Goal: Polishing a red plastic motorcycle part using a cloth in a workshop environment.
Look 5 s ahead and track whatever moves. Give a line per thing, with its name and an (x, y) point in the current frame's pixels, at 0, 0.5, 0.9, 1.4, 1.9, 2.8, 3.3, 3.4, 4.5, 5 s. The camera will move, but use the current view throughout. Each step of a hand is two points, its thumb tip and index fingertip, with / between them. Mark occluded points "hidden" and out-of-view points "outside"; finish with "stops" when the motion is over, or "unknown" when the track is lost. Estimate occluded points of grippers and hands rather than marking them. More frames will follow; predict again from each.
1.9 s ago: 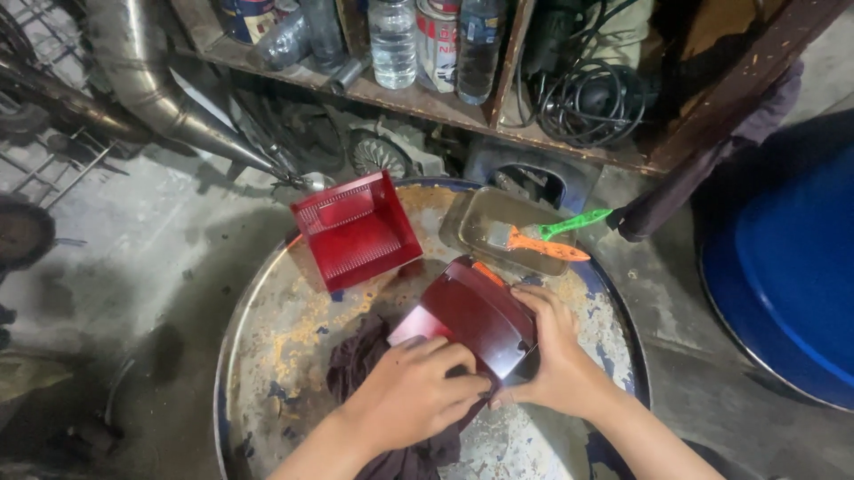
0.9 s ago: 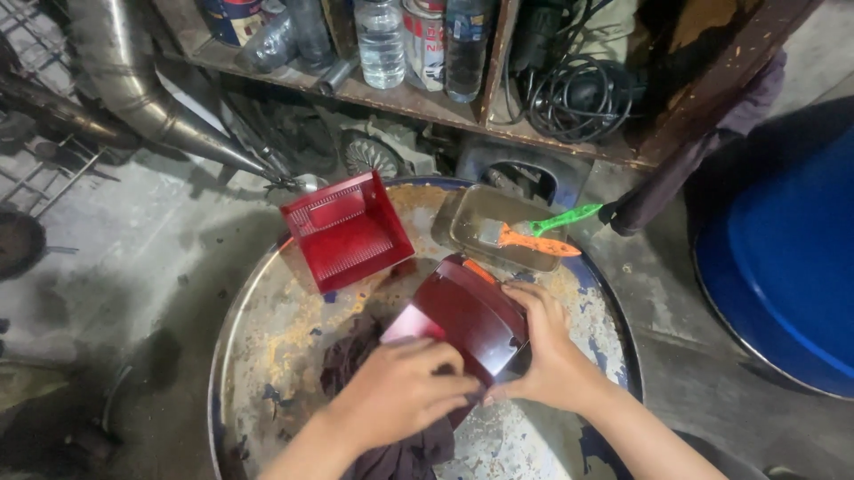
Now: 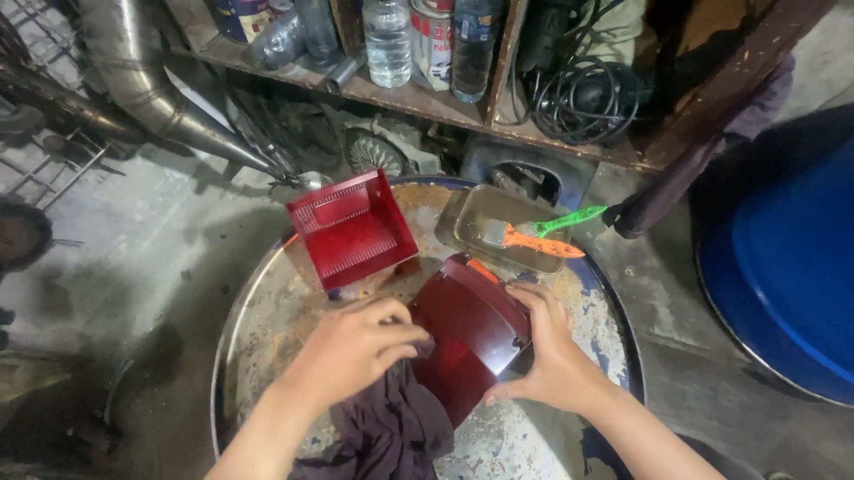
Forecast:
dark purple polishing cloth: (384, 424) (390, 429) (391, 436) (392, 433) (391, 430) (400, 444) (398, 447) (392, 436) (387, 430) (390, 438)
left hand: (413, 349)/(425, 339) (417, 356)/(436, 353) (436, 362)/(451, 358) (428, 356)/(445, 348) (434, 333)/(422, 323) (465, 367)/(464, 350) (466, 373)/(473, 364) (437, 358)/(451, 338) (414, 359)/(424, 358) (444, 368)/(451, 364)

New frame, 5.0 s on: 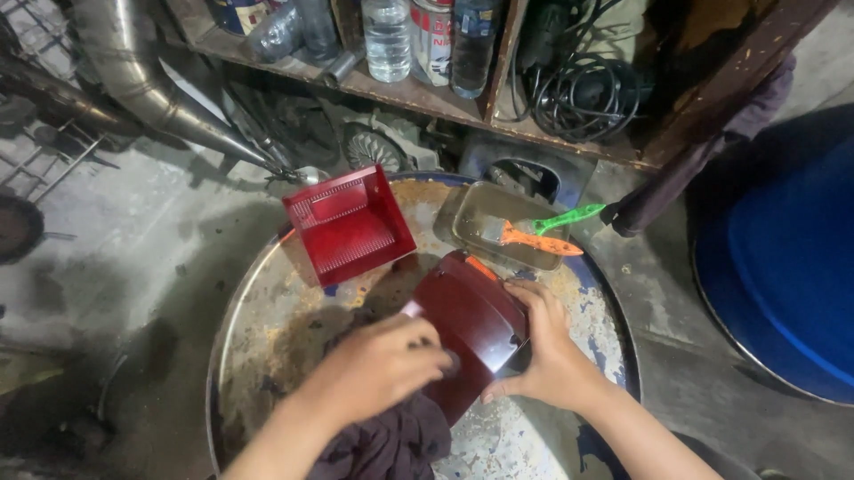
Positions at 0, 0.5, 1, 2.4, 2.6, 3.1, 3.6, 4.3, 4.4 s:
dark purple polishing cloth: (387, 436) (393, 440) (397, 444) (392, 440) (356, 358) (355, 357) (351, 358) (385, 437) (382, 425)
left hand: (441, 366)/(449, 362) (452, 375)/(446, 370) (450, 391)/(466, 377) (446, 372)/(451, 372) (459, 406)/(464, 403) (449, 411)/(456, 410) (456, 402)/(450, 403) (439, 373)/(447, 363) (423, 349)/(424, 333)

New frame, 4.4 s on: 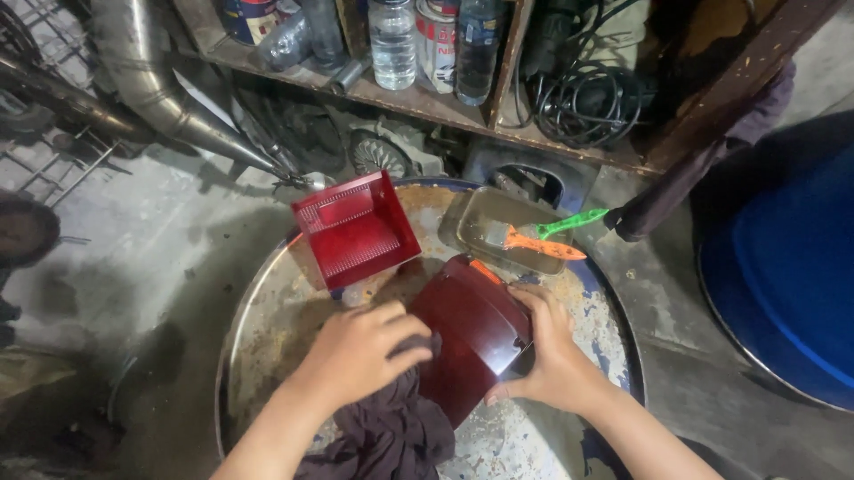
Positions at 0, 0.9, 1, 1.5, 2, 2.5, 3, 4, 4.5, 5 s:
dark purple polishing cloth: (387, 427) (394, 442) (388, 434) (388, 422) (401, 424) (408, 428) (421, 433) (424, 427) (408, 422) (410, 429)
left hand: (428, 351)/(429, 336) (441, 386)/(454, 374) (434, 374)/(439, 359) (424, 345)/(429, 336) (439, 343)/(439, 322) (441, 348)/(447, 329) (471, 367)/(476, 351) (456, 351)/(469, 331) (434, 324)/(442, 305) (454, 337)/(461, 316)

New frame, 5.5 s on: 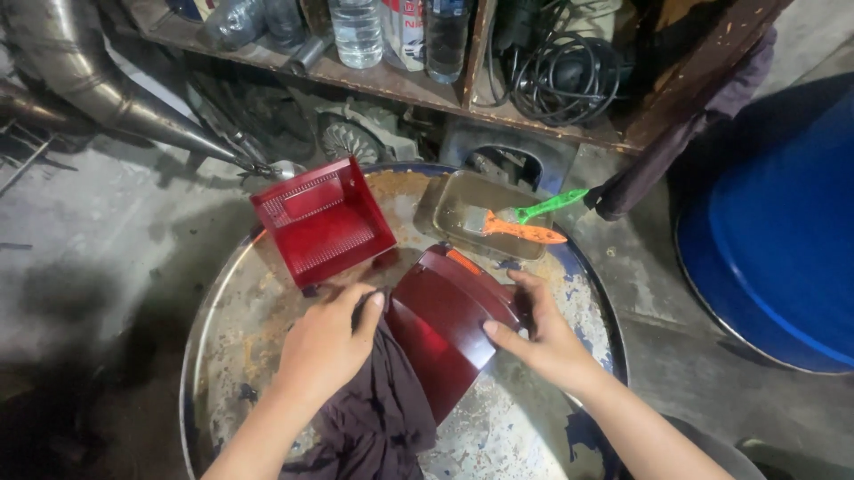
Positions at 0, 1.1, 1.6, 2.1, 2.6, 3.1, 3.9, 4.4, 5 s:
dark red plastic lens cover with orange tab: (448, 325) (468, 325) (463, 351) (462, 359) stops
dark purple polishing cloth: (374, 413) (354, 430) (356, 425) (361, 439) (364, 444) (362, 437) (365, 445) stops
left hand: (376, 297)/(376, 301) (331, 385)/(334, 392) (356, 315)/(359, 300) (407, 323)/(416, 307) (424, 336)/(432, 326) (414, 314)/(417, 305) (433, 377)/(438, 348) (435, 377)/(435, 369) (420, 393)/(430, 388)
right hand: (488, 325)/(507, 275) (536, 280)/(563, 250) (518, 294)/(542, 274) (513, 302)/(522, 274) (485, 381)/(489, 281) stops

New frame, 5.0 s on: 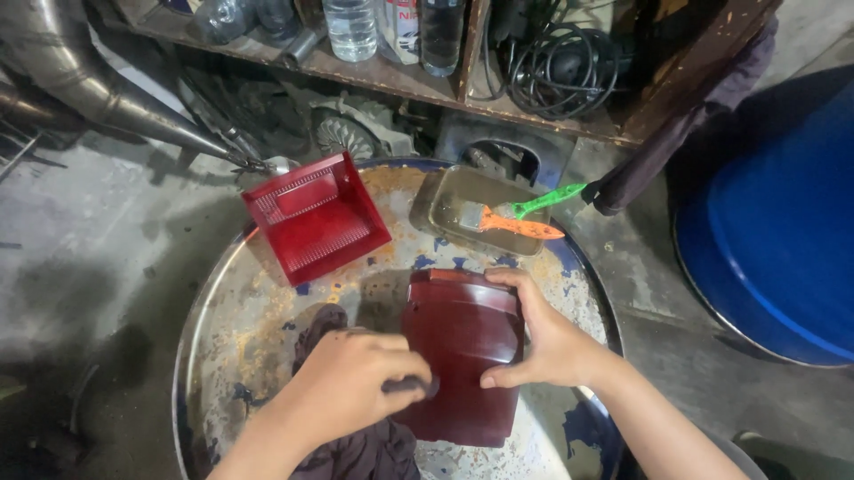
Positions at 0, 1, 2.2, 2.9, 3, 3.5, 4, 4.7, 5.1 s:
dark purple polishing cloth: (366, 448) (363, 446) (357, 437) (361, 433) (361, 434) (360, 439) (358, 438) stops
left hand: (417, 392)/(426, 386) (413, 372)/(413, 360) (389, 315)/(393, 308) (415, 347)/(421, 318) (413, 344)/(420, 325) (413, 338)/(426, 314) (416, 360)/(430, 316) (408, 326)/(417, 309) (409, 359)/(398, 359)

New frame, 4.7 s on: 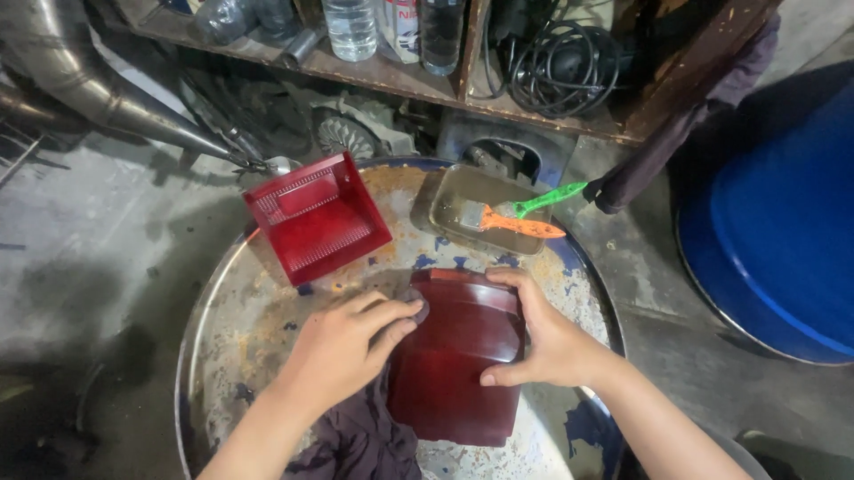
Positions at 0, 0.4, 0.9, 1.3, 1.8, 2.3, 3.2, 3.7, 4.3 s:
dark purple polishing cloth: (360, 431) (356, 431) (361, 445) (359, 441) (363, 446) (371, 454) (325, 357) stops
left hand: (408, 325)/(417, 308) (409, 358)/(398, 357) (417, 371)/(426, 367) (408, 394)/(409, 388) (424, 377)/(432, 356) (439, 396)/(442, 383) (453, 391)/(456, 388) (456, 380)/(451, 371) (460, 376)/(460, 359)

